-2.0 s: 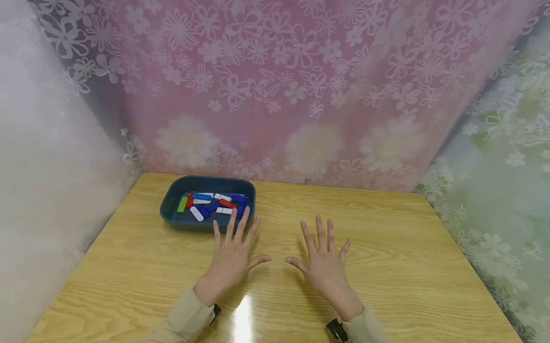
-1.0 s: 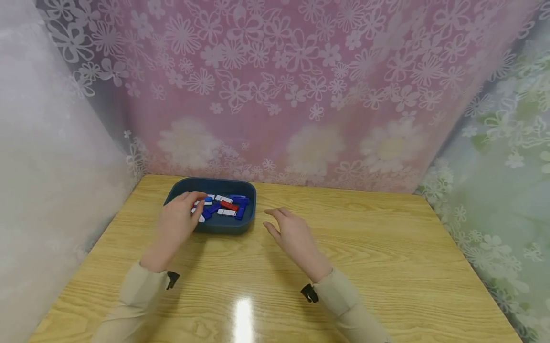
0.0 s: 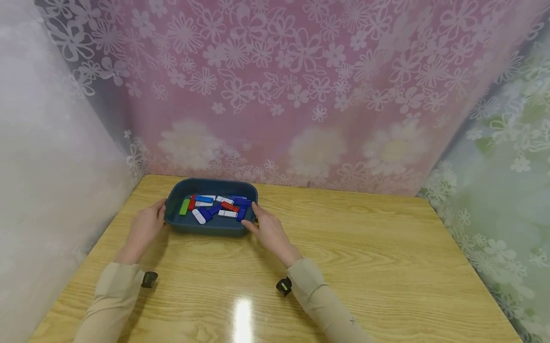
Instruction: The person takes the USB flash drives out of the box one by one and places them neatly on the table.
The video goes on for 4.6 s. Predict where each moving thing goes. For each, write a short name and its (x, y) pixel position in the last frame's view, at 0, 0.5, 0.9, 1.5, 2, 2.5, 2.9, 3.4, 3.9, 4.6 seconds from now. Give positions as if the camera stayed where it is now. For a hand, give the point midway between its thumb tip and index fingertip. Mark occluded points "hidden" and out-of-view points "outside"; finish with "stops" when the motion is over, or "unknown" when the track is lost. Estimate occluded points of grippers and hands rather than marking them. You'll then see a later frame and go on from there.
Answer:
dark blue plastic box: (211, 206) (212, 207) (218, 208) (228, 208) (239, 208) (247, 208) (256, 209) (266, 210) (276, 210) (281, 215)
left hand: (172, 203) (174, 203) (179, 205) (190, 206) (201, 206) (209, 207) (219, 207) (231, 207) (240, 209) (244, 213)
right hand: (253, 211) (254, 210) (261, 212) (271, 213) (283, 213) (290, 213) (300, 215) (311, 215) (320, 215) (325, 219)

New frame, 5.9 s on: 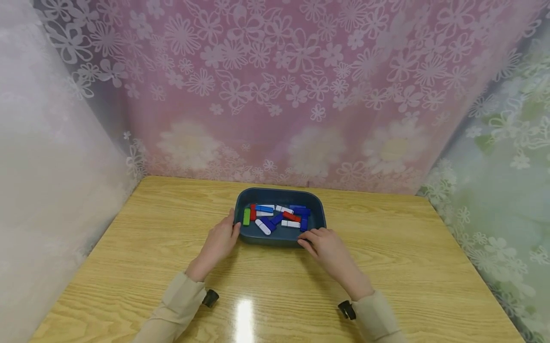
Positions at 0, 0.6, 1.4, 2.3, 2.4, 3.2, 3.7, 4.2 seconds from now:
white rounded USB flash drive: (263, 227) (263, 227) (263, 227) (265, 229) (265, 229) (266, 229) (265, 214) (254, 212)
left hand: (242, 216) (243, 216) (271, 214) (271, 229) (271, 229) (271, 230) (273, 214) (268, 212)

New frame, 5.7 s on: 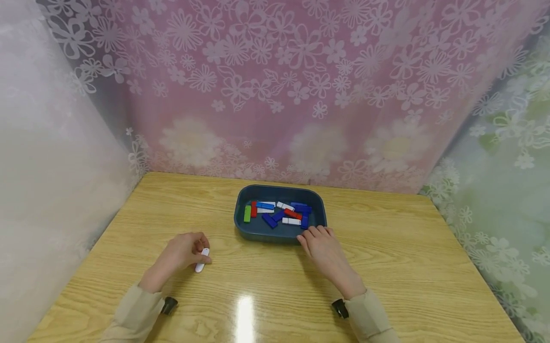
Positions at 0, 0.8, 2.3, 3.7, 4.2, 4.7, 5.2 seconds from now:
green USB flash drive: (247, 213) (247, 213) hidden (265, 210) (255, 205) (228, 220) (223, 256)
left hand: (216, 256) (216, 234) (261, 211) (272, 209) (268, 201) (241, 214) (231, 243)

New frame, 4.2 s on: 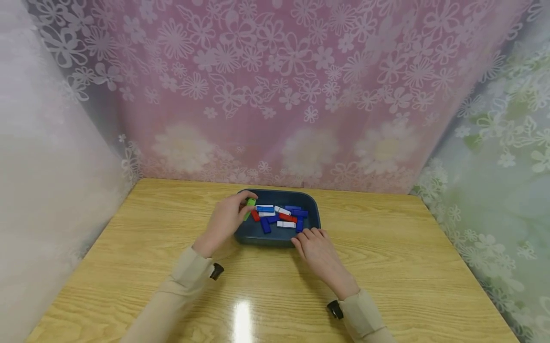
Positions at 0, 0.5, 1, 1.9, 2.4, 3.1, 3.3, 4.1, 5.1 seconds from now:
green USB flash drive: (249, 208) (223, 223) (218, 259) (214, 262) (208, 267) stops
left hand: (262, 203) (235, 217) (226, 246) (227, 253) (222, 260) (231, 220) (247, 212) (261, 214) (271, 208)

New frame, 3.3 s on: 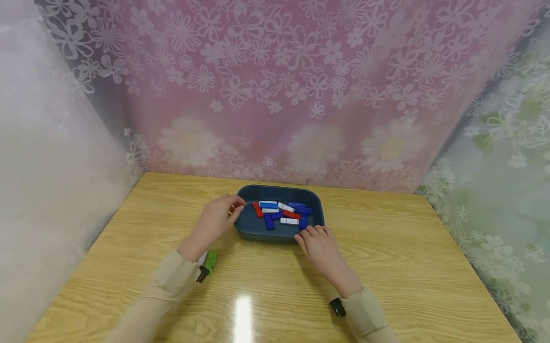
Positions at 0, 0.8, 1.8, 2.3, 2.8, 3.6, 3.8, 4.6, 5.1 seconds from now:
red USB flash drive: (258, 210) (261, 214) (264, 211) (245, 206) (220, 236) (224, 256) (221, 262) stops
left hand: (251, 208) (265, 210) (275, 205) (256, 201) (231, 228) (235, 252) (233, 257) (245, 220) (272, 206)

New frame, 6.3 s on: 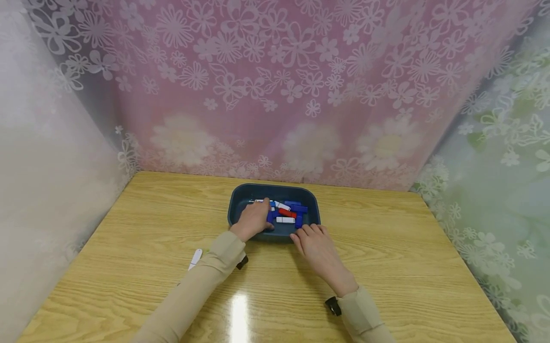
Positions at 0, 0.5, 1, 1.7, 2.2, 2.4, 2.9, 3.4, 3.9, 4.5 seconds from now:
dark blue USB flash drive: (268, 221) (270, 210) (247, 218) (230, 251) (227, 253) (226, 257) (225, 263) stops
left hand: (278, 217) (280, 205) (258, 211) (241, 245) (239, 247) (237, 252) (237, 246) (245, 221) (265, 201) (279, 204)

